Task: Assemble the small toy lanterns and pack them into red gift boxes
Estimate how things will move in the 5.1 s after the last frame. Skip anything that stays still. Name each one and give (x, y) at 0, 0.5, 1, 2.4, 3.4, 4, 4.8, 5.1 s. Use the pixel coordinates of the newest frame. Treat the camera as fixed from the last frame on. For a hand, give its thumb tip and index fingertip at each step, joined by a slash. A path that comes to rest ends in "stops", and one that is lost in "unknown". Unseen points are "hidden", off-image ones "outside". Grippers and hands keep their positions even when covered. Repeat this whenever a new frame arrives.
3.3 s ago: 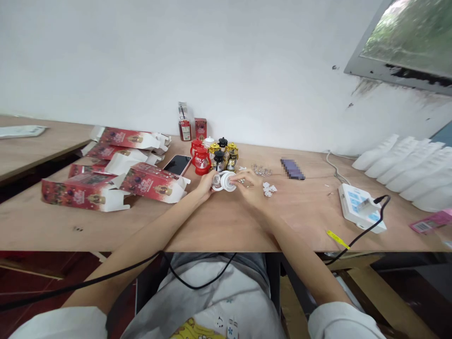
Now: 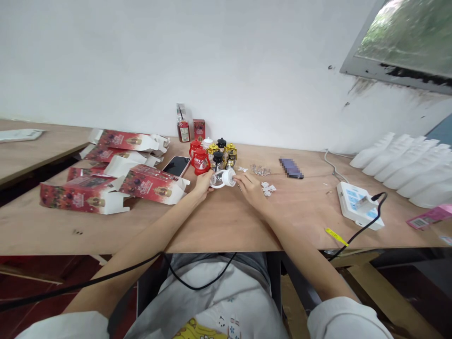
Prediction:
left hand: (216, 172)/(213, 177) (216, 174)/(213, 177) (216, 170)/(214, 174) (218, 167)/(216, 171) (217, 168)/(216, 171) (216, 167)/(215, 169) (215, 168)/(212, 170) (221, 169)/(212, 163)
right hand: (236, 180)/(230, 179) (238, 181)/(234, 183) (237, 179)/(232, 178) (237, 182)/(235, 182) (237, 183)/(233, 184) (234, 184)/(228, 180) (252, 171)/(249, 167) (265, 177)/(263, 172)

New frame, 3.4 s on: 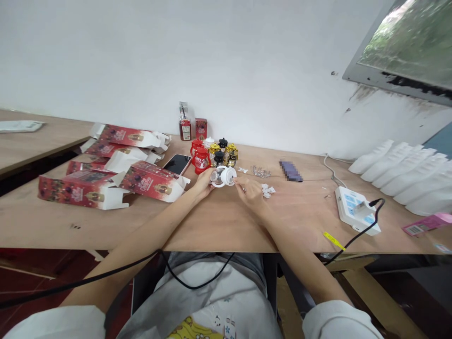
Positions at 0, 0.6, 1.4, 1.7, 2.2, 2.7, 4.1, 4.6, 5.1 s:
white toy lantern: (224, 177) (222, 175) (222, 177) (218, 181) (222, 180) (222, 180) (223, 181) (227, 190) (227, 189)
small metal hanging ring: hidden hidden hidden hidden hidden hidden (272, 171) (253, 170) (250, 173)
left hand: (218, 168)/(216, 171) (217, 167)/(216, 169) (216, 167)/(213, 169) (222, 169)/(213, 163) (230, 178)/(224, 168) (231, 180)/(224, 169) (232, 180)/(224, 171) (239, 187)/(234, 181) (239, 187)/(233, 182)
right hand: (237, 183)/(233, 185) (234, 184)/(228, 180) (253, 172)/(249, 168) (265, 179)/(263, 173) (267, 176)/(262, 172) (268, 177)/(265, 174) (277, 167)/(278, 162) (257, 162)/(254, 163) (254, 165)/(254, 172)

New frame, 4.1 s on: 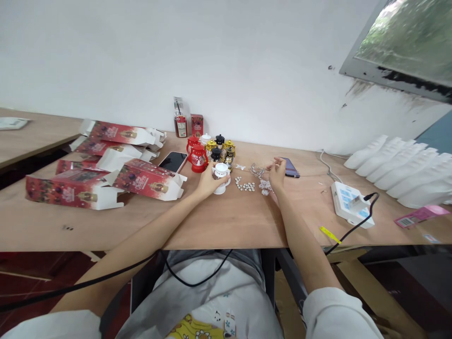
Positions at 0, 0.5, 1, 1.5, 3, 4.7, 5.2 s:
white toy lantern: (220, 178) (223, 187) (224, 186) (225, 188) (234, 188) (227, 186) (226, 187)
small metal hanging ring: (269, 168) (250, 167) (247, 169) (247, 170) hidden hidden hidden
left hand: (229, 177)/(221, 168) (236, 184)/(231, 178) (236, 184)/(230, 179) (237, 190)/(233, 182) (242, 194)/(243, 185) (220, 200)/(226, 172) (161, 197)/(179, 172)
right hand: (274, 163)/(275, 158) (254, 159)/(251, 159) (251, 161)/(252, 169) (253, 160)/(250, 170) (236, 175)/(238, 179) unknown

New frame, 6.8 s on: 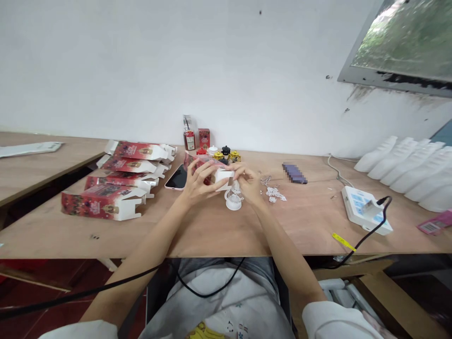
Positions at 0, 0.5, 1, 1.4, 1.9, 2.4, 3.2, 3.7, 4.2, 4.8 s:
left hand: (222, 187)/(224, 179) (217, 180)/(219, 171) (218, 180)/(213, 162) (219, 180)/(215, 166) (215, 180)/(212, 170) (218, 185)/(213, 176) (221, 190)/(211, 181) (225, 190)/(216, 167) (225, 199)/(212, 167) (198, 170)/(198, 157)
right hand: (235, 172)/(234, 181) (223, 175)/(220, 172) (221, 176)/(226, 184) (229, 170)/(227, 165) (223, 175)/(215, 167) (219, 177)/(219, 174) (215, 183)/(215, 167) (221, 178)/(219, 166) (221, 178)/(219, 168) (208, 192)/(213, 166)

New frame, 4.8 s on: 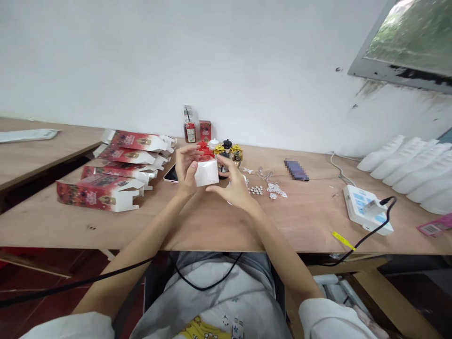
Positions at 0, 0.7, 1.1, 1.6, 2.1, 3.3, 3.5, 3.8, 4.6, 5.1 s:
white toy lantern: (231, 195) (231, 195) (231, 195) (240, 190) (222, 158) (229, 161) (230, 165) (229, 170) hidden hidden
red gift box: (205, 169) (201, 162) (201, 171) (218, 178) (226, 188) (227, 186) (227, 186) (227, 185) (227, 188) (229, 188)
left hand: (197, 162)/(198, 149) (199, 153)/(189, 141) (198, 163)/(198, 143) (215, 183)/(213, 160) (232, 192)/(218, 163) (231, 192)/(219, 163) (231, 193)/(221, 162) (231, 193)/(227, 159) (228, 193)/(229, 157) (234, 192)/(222, 158)
right hand: (207, 186)/(213, 159) (209, 188)/(196, 189) (213, 197)/(200, 187) (238, 200)/(241, 167) (240, 135)/(222, 139) (225, 170)/(231, 149) (226, 173)/(230, 160) (229, 174)/(231, 173) (233, 168)/(229, 159) (244, 170)/(235, 162)

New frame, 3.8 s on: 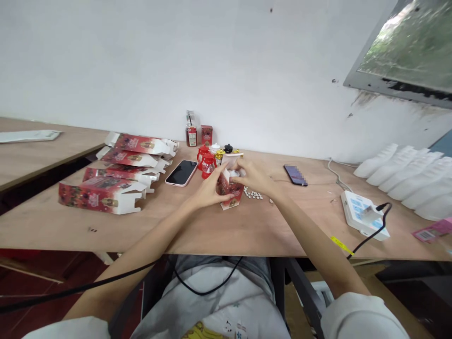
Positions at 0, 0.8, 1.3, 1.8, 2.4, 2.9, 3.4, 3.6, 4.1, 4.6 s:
red gift box: (230, 189) (229, 192) (232, 192) (233, 191) (232, 189) (232, 182) (214, 130) (210, 118) (221, 127) (222, 132)
right hand: (232, 179)/(233, 177) (236, 172)/(231, 163) (246, 175)/(237, 167) (241, 177)/(233, 177) (234, 191)/(229, 182) (229, 194)/(242, 168) (241, 213)/(233, 207) (244, 212)/(236, 205) (247, 205)/(237, 196) (246, 205)/(235, 195)

